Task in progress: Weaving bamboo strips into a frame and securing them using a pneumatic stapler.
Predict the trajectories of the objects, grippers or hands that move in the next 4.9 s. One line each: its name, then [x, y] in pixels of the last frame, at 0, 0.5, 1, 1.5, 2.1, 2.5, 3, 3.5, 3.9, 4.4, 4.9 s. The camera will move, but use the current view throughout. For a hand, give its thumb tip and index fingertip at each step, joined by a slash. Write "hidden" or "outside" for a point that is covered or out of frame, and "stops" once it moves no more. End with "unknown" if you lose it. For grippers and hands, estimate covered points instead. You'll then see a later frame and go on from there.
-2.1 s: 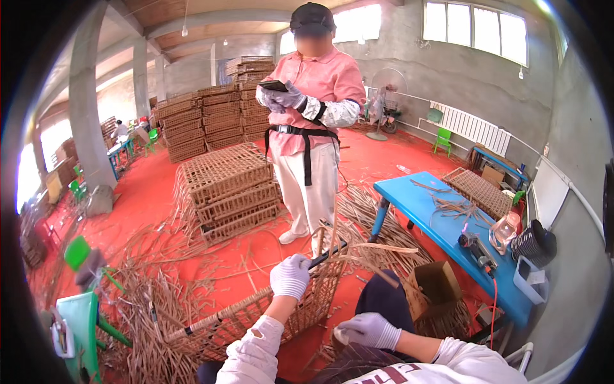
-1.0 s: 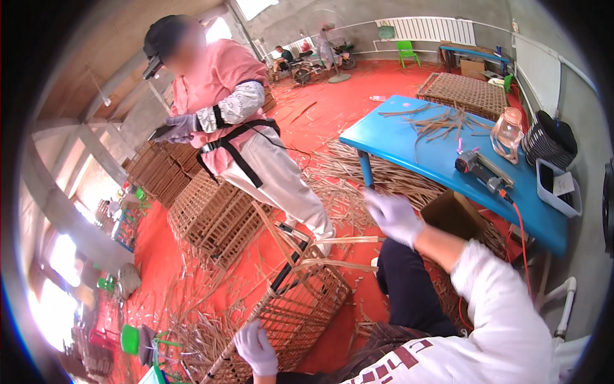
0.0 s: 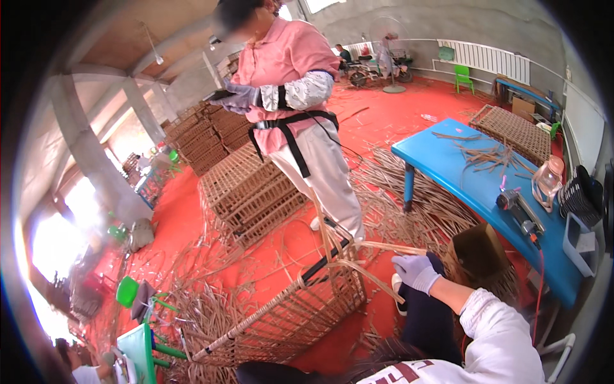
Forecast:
woven bamboo basket frame: [293, 315] [293, 315] [293, 315] [293, 315] [293, 315] [294, 316] [288, 332] [289, 336] stops
flat bamboo strip: hidden hidden hidden hidden hidden hidden [307, 278] [314, 277] [308, 261] [299, 263] [296, 276]
left hand: [318, 364]/[319, 360] [317, 364]/[317, 359] [321, 365]/[321, 360] [324, 364]/[325, 359] [284, 358]/[284, 356] [314, 288]/[299, 281] [321, 293]/[307, 292] [326, 297]/[311, 297] [331, 299]/[314, 300] [331, 296]/[312, 296] [322, 291]/[308, 296]
right hand: [395, 267]/[395, 262] [396, 266]/[395, 263] [398, 271]/[397, 270] [413, 346]/[407, 344] [388, 301]/[376, 303] [312, 264]/[312, 259] [307, 287]/[310, 278] [316, 284]/[310, 284] [313, 265]/[308, 270] [305, 259]/[301, 263] [293, 269]/[286, 268]

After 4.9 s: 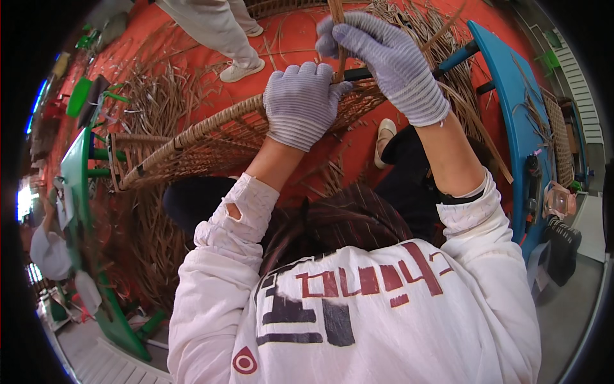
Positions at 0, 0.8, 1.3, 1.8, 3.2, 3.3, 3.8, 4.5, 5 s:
woven bamboo basket frame: [251, 134] [248, 136] [244, 135] [226, 136] [273, 126] [275, 124] [273, 115] [263, 118] [239, 117]
flat bamboo strip: [339, 38] [329, 44] [298, 39] hidden [335, 81] [340, 84] [346, 82] [331, 78] hidden
left hand: [346, 84]/[323, 82] [348, 91]/[324, 86] [342, 89]/[335, 67] [328, 76]/[320, 72] [315, 70]/[308, 62] [315, 72]/[309, 64] [305, 72]/[297, 63] [317, 70]/[310, 62] [328, 64]/[321, 55]
right hand: [344, 24]/[327, 21] [314, 18]/[310, 25] [309, 53]/[318, 51] [358, 59]/[355, 50] [359, 97]/[365, 86] [368, 96]/[374, 85] [385, 89]/[387, 78] [346, 86]/[343, 76] [332, 66]/[326, 74]

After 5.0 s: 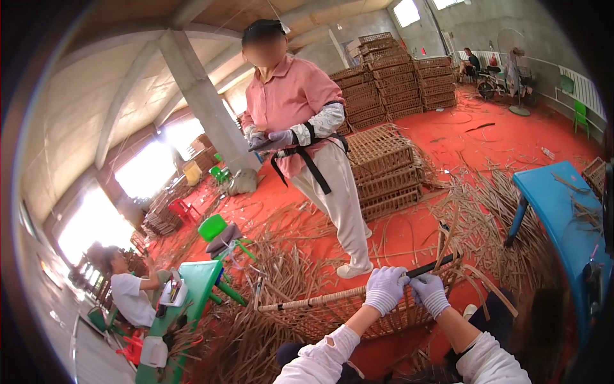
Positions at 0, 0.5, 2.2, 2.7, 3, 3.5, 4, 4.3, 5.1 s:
flat bamboo strip: hidden hidden [407, 295] [406, 297] [405, 300] [407, 295] [415, 293] [405, 284] [409, 261]
right hand: [411, 278]/[408, 284] [412, 277]/[407, 284] [408, 314]/[408, 319] [407, 314]/[407, 321] [406, 314]/[407, 324] [411, 311]/[410, 325] [425, 300]/[418, 308] [424, 277]/[420, 263] [399, 244]/[405, 251]

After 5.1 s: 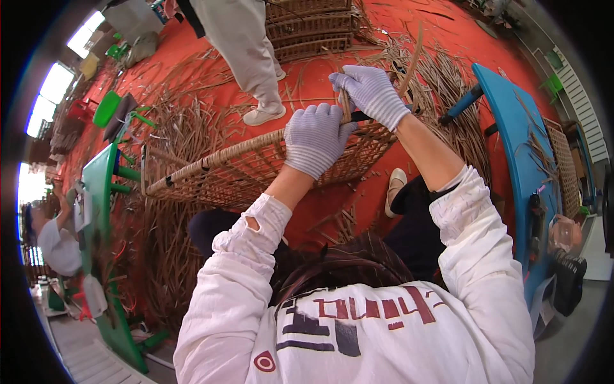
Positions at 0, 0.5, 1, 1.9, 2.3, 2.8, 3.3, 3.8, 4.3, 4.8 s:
woven bamboo basket frame: [273, 165] [276, 168] [277, 168] [301, 168] [276, 162] [274, 165] [273, 169] [276, 166] [279, 162] [260, 173]
left hand: [354, 126]/[334, 121] [355, 131]/[346, 111] [352, 125]/[340, 119] [343, 120]/[335, 110] [355, 123]/[342, 114] [357, 126]/[343, 116] [355, 132]/[341, 117] [356, 129]/[351, 114] [352, 123]/[342, 117] [357, 127]/[348, 125]
right hand: [332, 76]/[339, 87] [323, 95]/[336, 103] [373, 98]/[368, 95] [356, 131]/[350, 141] [399, 111]/[387, 126] [357, 105]/[357, 101] [339, 99]/[351, 103] [335, 102]/[348, 109] [368, 129]/[367, 123] [360, 128]/[356, 134]

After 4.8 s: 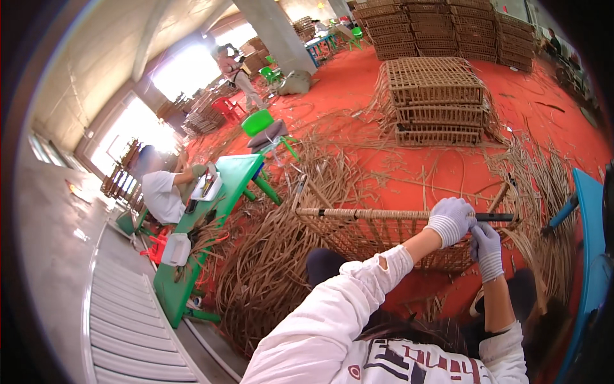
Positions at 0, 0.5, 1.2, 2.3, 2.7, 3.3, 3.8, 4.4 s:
woven bamboo basket frame: [393, 235] [394, 226] [407, 230] [426, 233] [425, 236] [423, 237] [417, 235] [401, 231]
left hand: [473, 221]/[467, 218] [468, 216]/[465, 216] [469, 218]/[469, 209] [475, 204]/[469, 204] [475, 199]/[469, 199] [479, 198]/[473, 200] [475, 199]/[474, 203] [481, 205]/[477, 207]
right hand: [475, 223]/[471, 227] [504, 215]/[500, 228] [469, 224]/[464, 233] [490, 219]/[490, 213] [479, 223]/[485, 204] [478, 223]/[478, 207] [477, 218]/[478, 209] [483, 222]/[484, 213]

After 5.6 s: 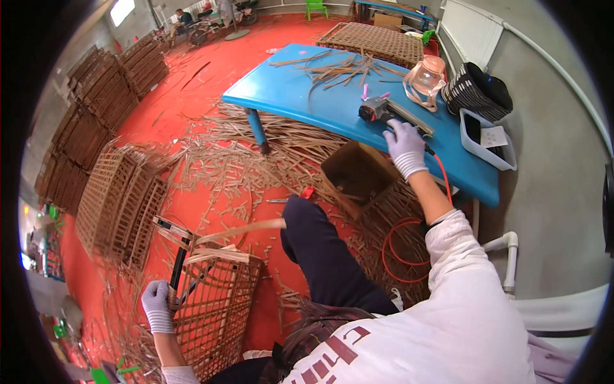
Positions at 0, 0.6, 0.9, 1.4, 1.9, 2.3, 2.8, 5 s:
woven bamboo basket frame: [211, 307] [195, 327] [197, 327] [200, 329] [203, 329] [202, 330] [198, 328] [197, 332]
gray pneumatic stapler: [391, 114] [395, 83] [352, 70] [152, 327] [148, 318] [146, 315] [181, 254] hidden
left hand: [161, 280]/[166, 287] [170, 273]/[175, 279] [175, 267]/[179, 271] [176, 263]/[178, 265] [178, 260]/[179, 263] [176, 263]/[177, 265] [171, 262]/[178, 267] [171, 274]/[177, 286]
right hand: [386, 132]/[391, 121] [394, 92]/[400, 86] [374, 49]/[370, 65] [172, 295]/[193, 286] [163, 288]/[185, 276] [163, 287]/[189, 276] [192, 217]/[209, 215] unknown

